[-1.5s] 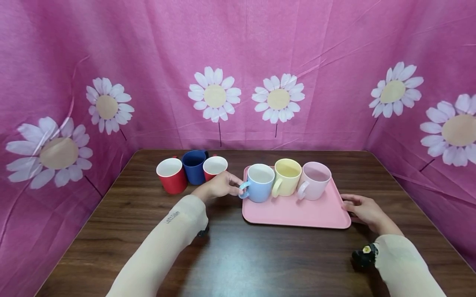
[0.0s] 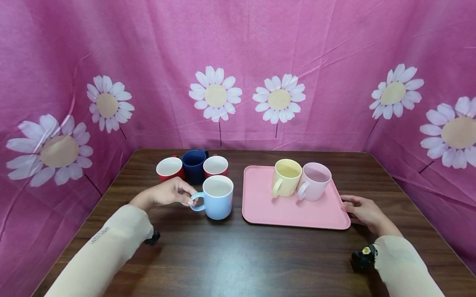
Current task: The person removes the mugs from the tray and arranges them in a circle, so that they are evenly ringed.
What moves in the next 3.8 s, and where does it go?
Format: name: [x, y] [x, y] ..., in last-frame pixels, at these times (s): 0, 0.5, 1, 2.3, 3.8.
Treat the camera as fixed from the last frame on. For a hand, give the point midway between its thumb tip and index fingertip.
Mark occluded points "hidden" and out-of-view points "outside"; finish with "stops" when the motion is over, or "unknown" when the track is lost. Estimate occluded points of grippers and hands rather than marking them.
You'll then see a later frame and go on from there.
light blue mug: [218, 197] [195, 198] [178, 198] [166, 197] [164, 195]
left hand: [197, 205] [174, 208] [155, 211] [144, 211] [138, 174]

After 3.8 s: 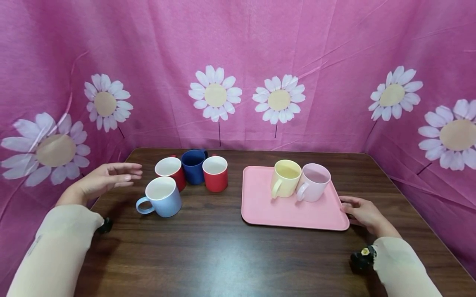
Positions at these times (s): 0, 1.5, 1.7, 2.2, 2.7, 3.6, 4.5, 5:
yellow mug: [286, 178] [286, 178] [286, 178] [286, 178] [286, 178] [287, 178] [278, 186] [276, 194]
left hand: [137, 174] [232, 154] [246, 162] [268, 181] [279, 187] [285, 188] [269, 191] [262, 196]

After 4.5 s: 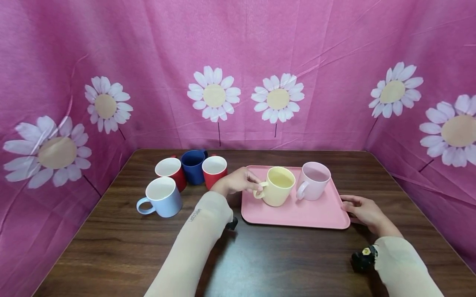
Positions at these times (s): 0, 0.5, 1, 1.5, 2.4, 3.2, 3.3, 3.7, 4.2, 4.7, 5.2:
yellow mug: [278, 186] [276, 194] [269, 202] [252, 209] [206, 216] [185, 212] [184, 211] [182, 209] stops
left hand: [268, 191] [262, 195] [254, 204] [235, 215] [188, 228] [168, 226] [167, 226] [166, 224] [163, 220] [152, 204] [162, 172]

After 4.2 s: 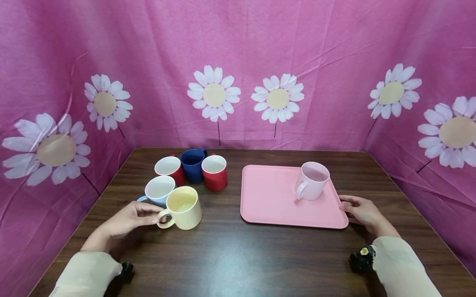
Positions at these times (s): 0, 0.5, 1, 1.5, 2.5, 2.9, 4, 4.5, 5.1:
left hand: [163, 218] [151, 202] [162, 171] [196, 153] [261, 161] [277, 170] [308, 190] [311, 192] [303, 194]

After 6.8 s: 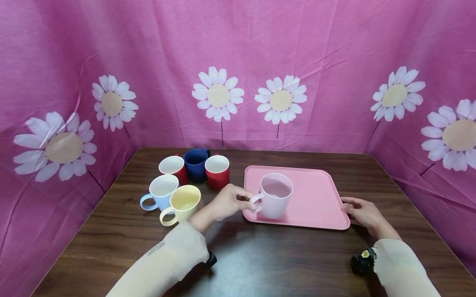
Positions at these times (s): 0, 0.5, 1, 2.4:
pale pink mug: [274, 196] [255, 196] [233, 194] hidden
left hand: [262, 205] [247, 212] [233, 215] unknown

